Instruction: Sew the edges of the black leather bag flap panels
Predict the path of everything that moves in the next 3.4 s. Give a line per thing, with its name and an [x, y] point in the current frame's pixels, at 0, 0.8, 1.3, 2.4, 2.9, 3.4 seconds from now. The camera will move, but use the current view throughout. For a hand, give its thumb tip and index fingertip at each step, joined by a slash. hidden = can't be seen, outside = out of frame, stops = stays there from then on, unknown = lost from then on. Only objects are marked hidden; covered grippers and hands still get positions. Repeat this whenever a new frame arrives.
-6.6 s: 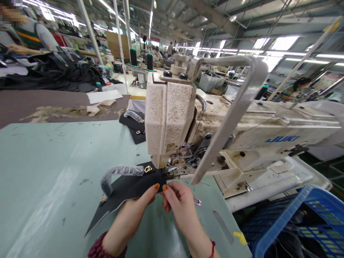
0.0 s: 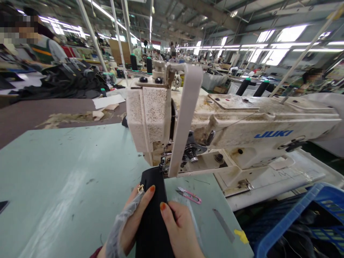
black leather bag flap with plastic-wrapped handle: [150, 221] [148, 221] [148, 215] [149, 196] [149, 197] [147, 194]
right hand: [162, 202]/[165, 222] [165, 210]/[165, 230] [164, 204]/[166, 225] [165, 182]/[162, 196] [167, 183]/[160, 192] [164, 176]/[164, 191]

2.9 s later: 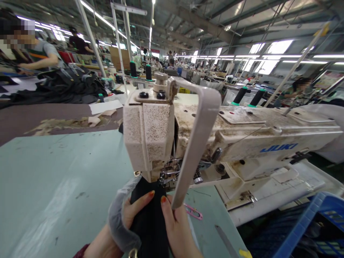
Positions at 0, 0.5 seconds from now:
left hand: [156, 189]/[154, 184] [158, 182]/[163, 175]
right hand: [165, 198]/[158, 208] [163, 190]/[162, 208]

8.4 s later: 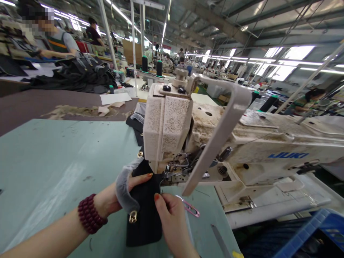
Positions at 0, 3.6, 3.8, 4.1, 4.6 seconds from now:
black leather bag flap with plastic-wrapped handle: [144, 195] [149, 201] [150, 201] [150, 198] [149, 192]
right hand: [155, 196]/[161, 214] [172, 186]/[181, 201] [171, 189]/[183, 202] [171, 187]/[181, 199] [171, 186]/[178, 201]

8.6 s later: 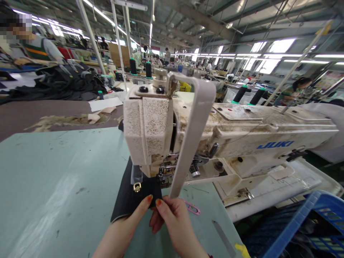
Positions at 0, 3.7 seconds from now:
black leather bag flap with plastic-wrapped handle: [137, 179] [102, 201]
left hand: [148, 197]/[143, 195] [136, 201]/[148, 181]
right hand: [157, 199]/[152, 213] [339, 143]/[307, 156]

